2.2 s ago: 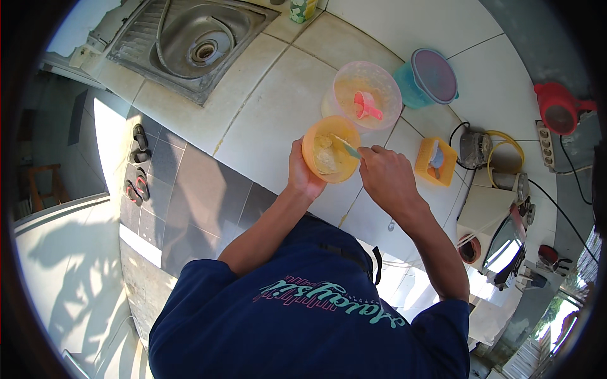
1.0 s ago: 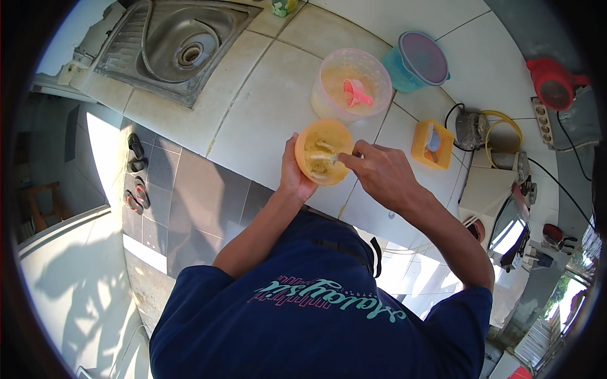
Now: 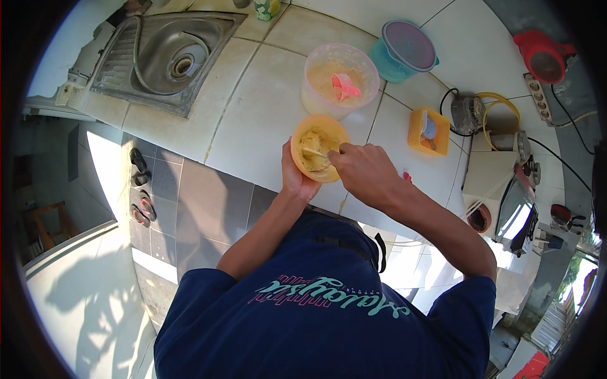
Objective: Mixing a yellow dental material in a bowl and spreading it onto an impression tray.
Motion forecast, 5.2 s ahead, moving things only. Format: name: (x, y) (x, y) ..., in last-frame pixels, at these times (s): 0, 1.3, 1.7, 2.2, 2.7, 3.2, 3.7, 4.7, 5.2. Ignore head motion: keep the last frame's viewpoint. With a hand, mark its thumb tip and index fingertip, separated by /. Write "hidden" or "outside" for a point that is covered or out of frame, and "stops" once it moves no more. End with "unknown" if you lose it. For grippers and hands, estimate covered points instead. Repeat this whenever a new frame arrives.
yellow mixing bowl: (320, 148) (326, 144) (328, 155) (321, 155) (332, 161) (350, 154) (347, 148) (331, 167) (331, 163)
blue mixing spatula: (325, 155) (340, 163) (343, 163) (321, 187) (353, 178) (379, 169) (374, 149) (345, 192) (351, 176)
left hand: (291, 138)/(313, 127) (295, 128)/(320, 122) (301, 131)/(325, 130) (296, 137)/(311, 132) (306, 135)/(332, 139) (317, 136)/(342, 129) (321, 132)/(340, 121) (302, 155)/(319, 142) (303, 154)/(321, 141)
right hand: (351, 163)/(352, 162) (358, 172)/(357, 165) (371, 165)/(366, 161) (337, 190)/(334, 191) (377, 181)/(378, 181) (406, 183)/(401, 177) (398, 172)/(387, 155) (361, 199)/(355, 198) (368, 191)/(362, 173)

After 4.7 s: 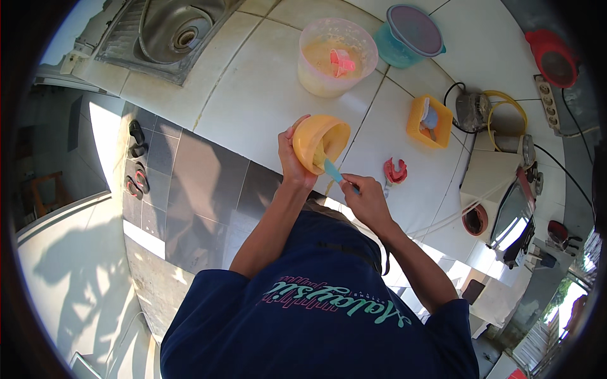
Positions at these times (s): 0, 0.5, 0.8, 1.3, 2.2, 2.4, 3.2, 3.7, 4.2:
yellow mixing bowl: (320, 143) (320, 139) (301, 118) (321, 124) (318, 122) (328, 123) (339, 137) (338, 135) (342, 142)
blue mixing spatula: (332, 171) (338, 153) (340, 162) (344, 157) (371, 193) (362, 172) (378, 173) (375, 147) (366, 152)
left hand: (289, 128)/(309, 116) (291, 127)/(312, 116) (276, 117)/(294, 102) (297, 116)/(320, 103) (296, 119)/(315, 104) (303, 118)/(325, 102) (295, 117)/(329, 104) (295, 116)/(330, 104) (307, 127)/(331, 118)
right hand: (348, 180)/(342, 179) (356, 170)/(350, 150) (354, 193)/(343, 165) (356, 177)/(352, 164) (376, 212)/(376, 193) (375, 196)/(378, 173) (402, 187)/(394, 173) (400, 170)/(394, 152) (378, 165)/(376, 163)

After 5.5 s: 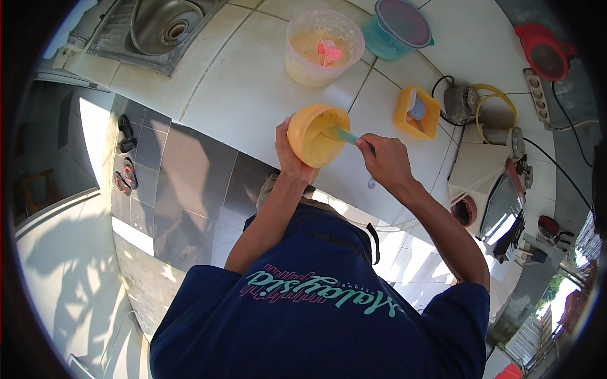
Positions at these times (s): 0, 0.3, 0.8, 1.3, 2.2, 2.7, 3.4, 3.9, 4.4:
yellow mixing bowl: (319, 135) (318, 135) (319, 134) (319, 133) (302, 117) (301, 128) (304, 121) (314, 138) (304, 120)
blue mixing spatula: (347, 136) (340, 146) (345, 134) (344, 133) (325, 115) (321, 127) (324, 120) (327, 113) (326, 145)
left hand: (285, 120)/(310, 112) (285, 122)/(310, 112) (291, 121)/(311, 114) (291, 123)/(310, 118) (274, 109)/(296, 99) (272, 113)/(295, 105) (272, 108)/(296, 96) (288, 109)/(315, 109) (273, 105)/(302, 98)
right hand: (351, 150)/(352, 158) (350, 151)/(351, 156) (352, 146)/(358, 151) (355, 149)/(359, 154) (330, 132)/(337, 143) (339, 135)/(342, 132) (338, 137)/(332, 133) (347, 117)/(338, 112) (355, 158)/(342, 148)

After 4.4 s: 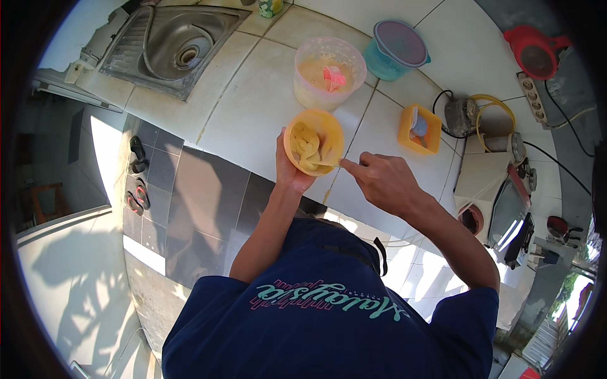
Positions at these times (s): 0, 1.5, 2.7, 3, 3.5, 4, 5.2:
yellow mixing bowl: (314, 142) (328, 145) (326, 146) (326, 148) (350, 172) (337, 133) (339, 149)
blue mixing spatula: (336, 164) (349, 151) (348, 157) (351, 144) (364, 144) (377, 143) (361, 156)
left hand: (284, 129)/(310, 121) (303, 133)/(325, 125) (304, 136)/(322, 127) (307, 135)/(327, 129) (333, 142)/(355, 156) (306, 124)/(341, 117) (321, 132)/(342, 130)
right hand: (363, 175)/(350, 167) (368, 165)/(365, 159) (362, 163)/(363, 164) (370, 161)/(371, 157) (384, 136)/(388, 136) (402, 167)/(397, 153) (361, 171)/(358, 183)

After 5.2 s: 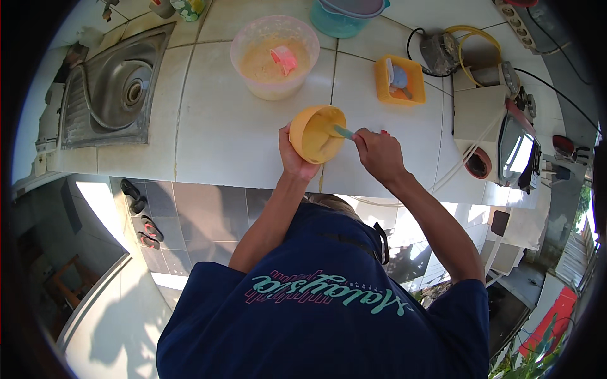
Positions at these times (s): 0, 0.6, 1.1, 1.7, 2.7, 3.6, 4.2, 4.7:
yellow mixing bowl: (318, 134) (310, 130) (312, 122) (307, 126) (310, 126) (313, 124) (314, 130) (327, 129)
blue mixing spatula: (343, 132) (322, 153) (331, 142) (316, 142) (329, 151) (328, 150) (321, 161) (346, 144)
left hand: (292, 121)/(314, 111) (285, 120)/(307, 109) (285, 113)/(307, 103) (277, 116)/(302, 105) (284, 119)/(304, 108) (288, 115)/(306, 107) (284, 114)/(306, 102) (296, 115)/(322, 106)
right hand: (348, 149)/(349, 160) (338, 149)/(341, 159) (341, 144)/(345, 156) (331, 140)/(337, 152) (347, 139)/(356, 147) (345, 143)/(354, 154) (334, 163)/(328, 174) (365, 157)/(362, 146)

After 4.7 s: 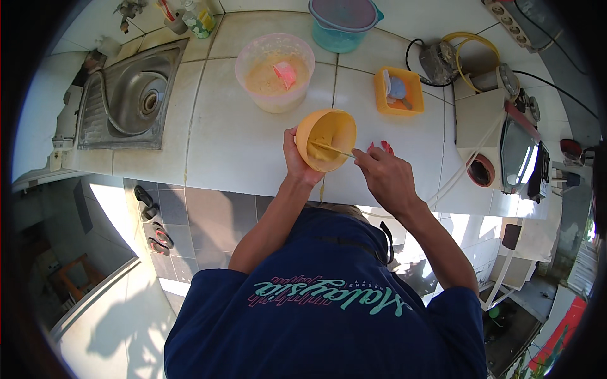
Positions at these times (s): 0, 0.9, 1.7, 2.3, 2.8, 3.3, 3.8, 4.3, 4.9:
yellow mixing bowl: (326, 139) (339, 164) (358, 152) (364, 161) (343, 167) (288, 220) (297, 219) (315, 197) (310, 165)
blue mixing spatula: (342, 153) (379, 194) (381, 178) (408, 183) (391, 199) (393, 156) (387, 157) (373, 200) (327, 184)
left hand: (297, 126)/(321, 118) (322, 164)/(341, 149) (347, 161)/(372, 139) (345, 163)/(372, 142) (324, 172)/(339, 156) (271, 231)/(281, 213) (279, 229)/(291, 213) (301, 212)/(312, 192) (299, 171)/(320, 159)
right hand: (361, 165)/(358, 155) (406, 205)/(393, 206) (415, 201)/(409, 188) (442, 200)/(435, 190) (417, 203)/(407, 204) (410, 169)/(408, 161) (407, 170)/(404, 163) (399, 206)/(393, 198) (372, 180)/(383, 174)

